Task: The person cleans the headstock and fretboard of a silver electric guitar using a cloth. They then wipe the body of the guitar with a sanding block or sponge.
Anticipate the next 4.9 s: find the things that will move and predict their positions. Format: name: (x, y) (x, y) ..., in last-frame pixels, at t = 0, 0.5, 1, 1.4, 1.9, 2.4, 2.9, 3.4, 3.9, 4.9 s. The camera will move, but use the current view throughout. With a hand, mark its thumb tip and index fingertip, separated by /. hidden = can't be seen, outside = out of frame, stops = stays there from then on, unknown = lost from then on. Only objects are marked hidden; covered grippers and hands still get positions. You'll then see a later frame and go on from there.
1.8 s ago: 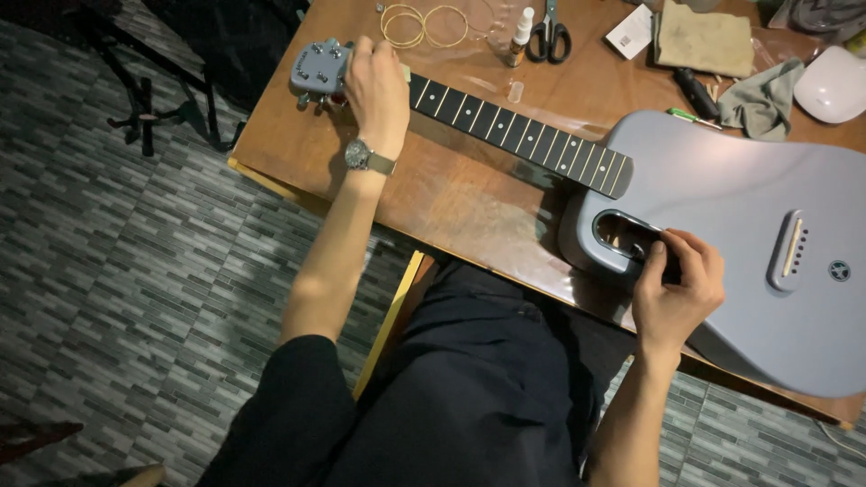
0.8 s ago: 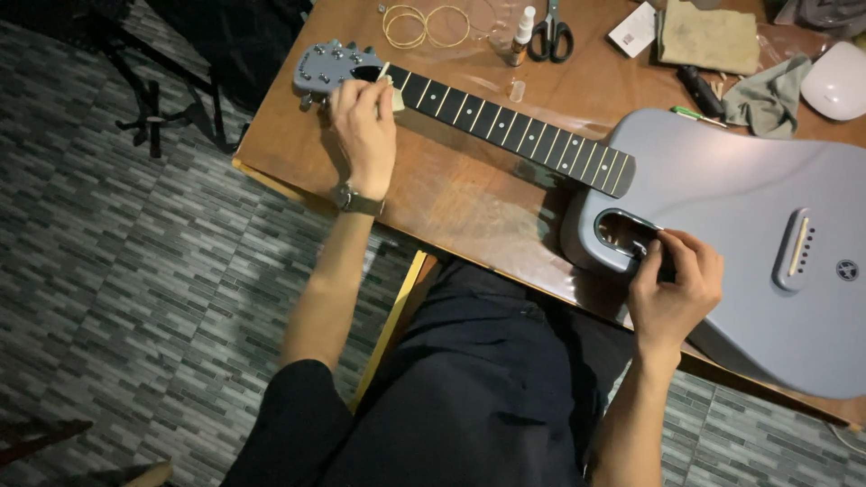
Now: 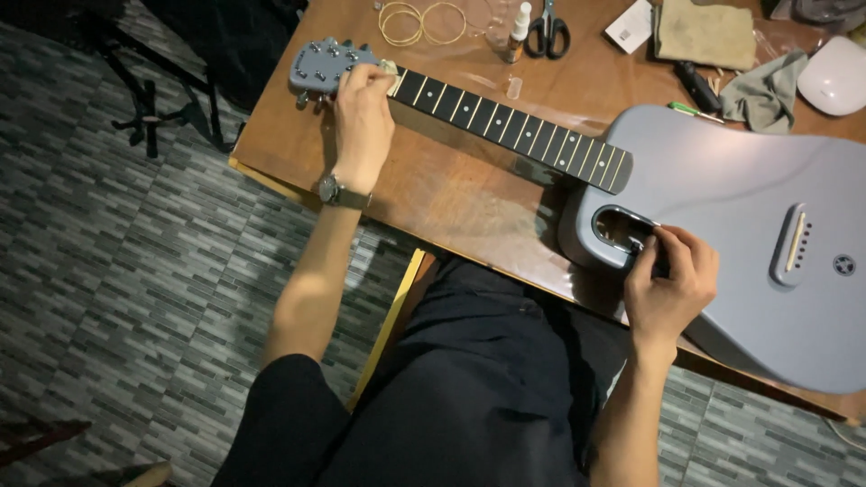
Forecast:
small beige cloth: (390, 76) (386, 81) (370, 102) (385, 68) (306, 38) (292, 69) (293, 79) (305, 86) (310, 101) (449, 178)
left hand: (383, 89)/(394, 79) (382, 95)/(385, 81) (366, 109)/(362, 96) (378, 76)/(376, 72) (292, 40)/(296, 30) (283, 72)/(295, 57) (300, 80)/(296, 55) (295, 92)/(285, 61) (300, 109)/(294, 105) (310, 83)/(309, 55)

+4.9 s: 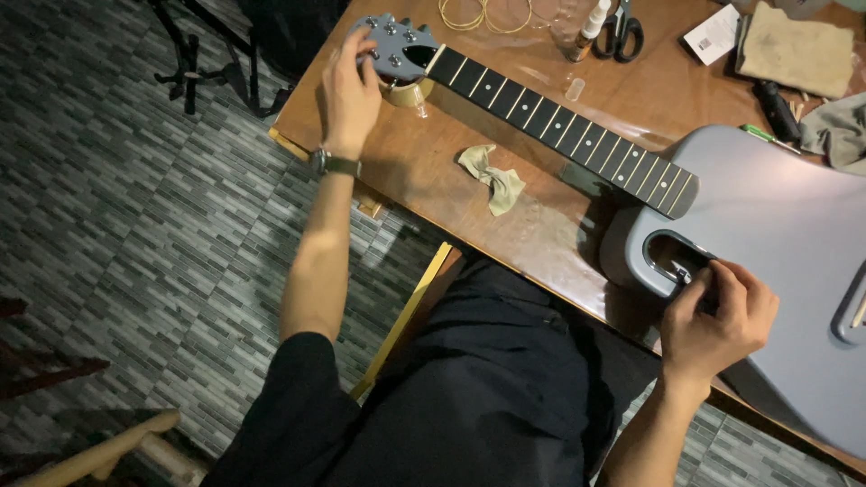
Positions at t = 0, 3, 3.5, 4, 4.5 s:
silver-grey guitar: (724, 225) (738, 216) (750, 211) stops
small chrome tuner bushing: hidden hidden (680, 290) (690, 306) (695, 310)
right hand: (717, 273)/(710, 266) (738, 262)/(745, 255) (667, 301)/(693, 275) (700, 313)/(681, 288) (701, 317)/(682, 298)

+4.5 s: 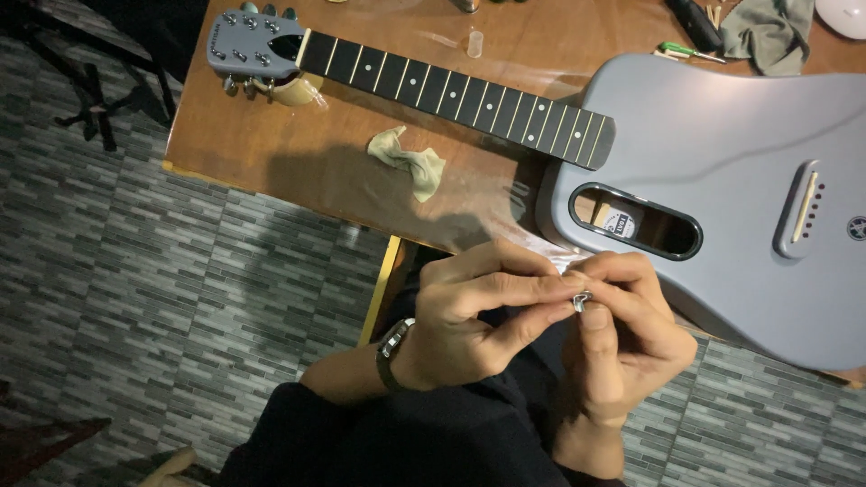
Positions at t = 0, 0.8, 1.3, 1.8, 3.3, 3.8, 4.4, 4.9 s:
silver-grey guitar: (648, 160) (648, 160) (633, 170) (632, 168) (635, 167) (634, 166) (647, 167) (658, 162)
roll of tan packing tape: (296, 89) (296, 89) (296, 89) (296, 89) (296, 89) (296, 89) (296, 89) (277, 77)
small chrome tuner bushing: (580, 299) (537, 258) (205, 71) hidden hidden hidden hidden hidden
left hand: (570, 301)/(574, 281) (521, 260)/(514, 245) (218, 78)/(194, 65) (242, 59)/(229, 46) (237, 57)/(242, 58) (233, 59)/(240, 50) (225, 106)/(208, 82) (315, 99)/(214, 64)
right hand: (591, 304)/(575, 282) (575, 260)/(567, 247) (677, 240)/(670, 226) (670, 235)/(664, 227) (669, 236)/(666, 229) (660, 225)/(661, 210) (508, 149)/(507, 97) (515, 136)/(510, 95)

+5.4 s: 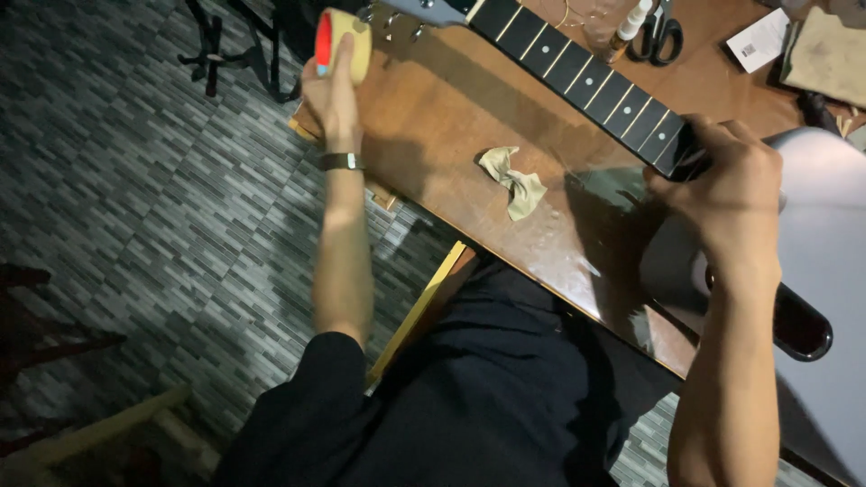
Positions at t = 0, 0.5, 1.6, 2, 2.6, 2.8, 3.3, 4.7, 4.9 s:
silver-grey guitar: (796, 246) (794, 245) (767, 253) (767, 253) (766, 251) (766, 252) (770, 251) (784, 254) (787, 253)
roll of tan packing tape: (342, 46) (435, 70) (442, 86) stops
left hand: (353, 41)/(326, 50) (461, 86)/(408, 49) (358, 22)/(356, 14) (387, 35)/(386, 24) (388, 39)/(386, 26) (392, 36)/(391, 28) (384, 37)/(388, 22) (387, 29)/(386, 8) (385, 31)/(389, 14)
right hand: (657, 177)/(675, 119) (655, 181)/(677, 130) (630, 198)/(647, 163) (631, 196)/(650, 161) (628, 196)/(651, 173) (628, 196)/(649, 170) (628, 193)/(655, 178) (645, 191)/(665, 170) (645, 191)/(661, 163)

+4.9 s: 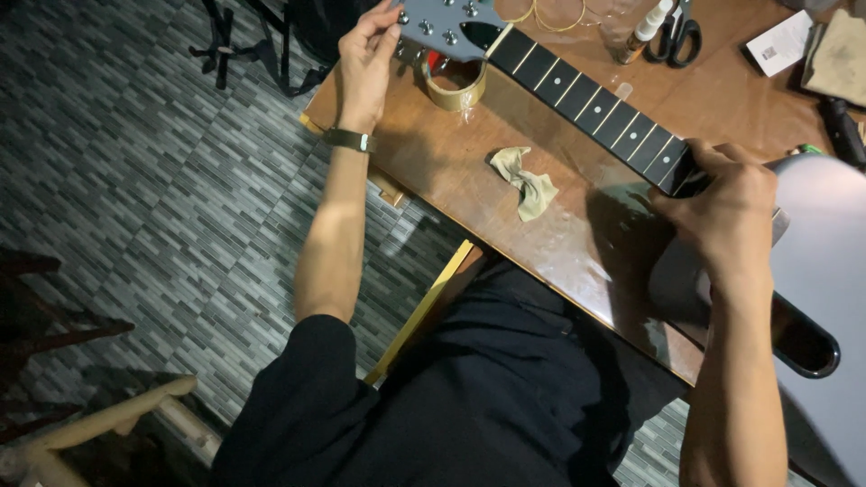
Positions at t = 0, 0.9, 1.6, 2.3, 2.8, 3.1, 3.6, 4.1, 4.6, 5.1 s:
small chrome tuner bushing: (403, 18) (395, 11) (401, 26) (406, 66) (488, 152) (491, 145) stops
left hand: (397, 28)/(402, 11) (387, 17)/outside (402, 29)/(404, 13) (414, 70)/(411, 54) (494, 156)/(489, 137) (465, 119)/(466, 119) (427, 46)/(432, 47) (420, 69)/(426, 51) (414, 57)/(427, 51) (422, 74)/(425, 53)
right hand: (659, 196)/(676, 168) (661, 194)/(679, 148) (651, 203)/(672, 156) (643, 203)/(662, 161) (645, 205)/(663, 159) (648, 208)/(664, 170) (649, 210)/(667, 175) (653, 212)/(665, 174) (653, 211)/(665, 172) (650, 212)/(667, 180)

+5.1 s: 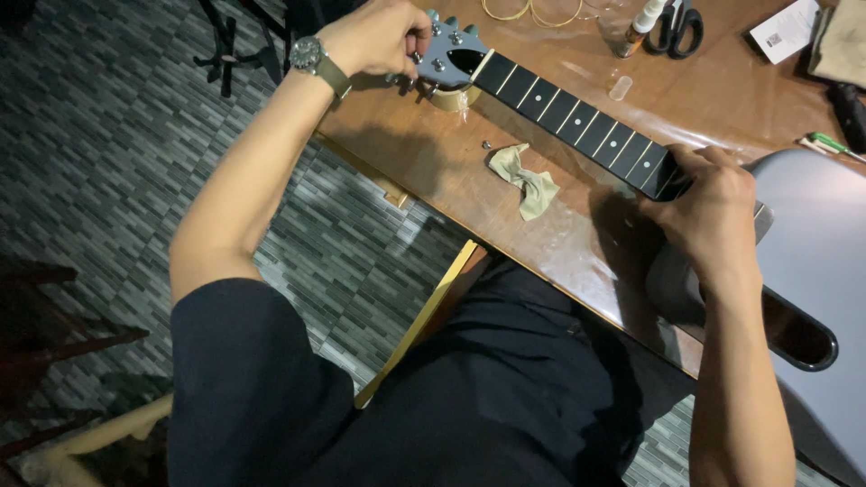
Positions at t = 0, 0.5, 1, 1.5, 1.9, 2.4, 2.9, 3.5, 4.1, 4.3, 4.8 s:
left hand: (414, 77)/(416, 56) (418, 68)/(416, 60) (409, 69)/(414, 56) (412, 67)/(416, 57) (412, 66)/(419, 59) (382, 47)/(393, 36) (398, 49)/(400, 42) (399, 44)/(398, 50) (400, 47)/(403, 48) (399, 45)/(403, 49) (477, 140)/(483, 136)
right hand: (644, 206)/(660, 174) (645, 206)/(660, 167) (645, 206)/(661, 170) (642, 206)/(660, 166) (642, 206)/(662, 170) (645, 205)/(663, 172) (647, 206)/(662, 156) (646, 207)/(662, 162) (647, 203)/(664, 168) stops

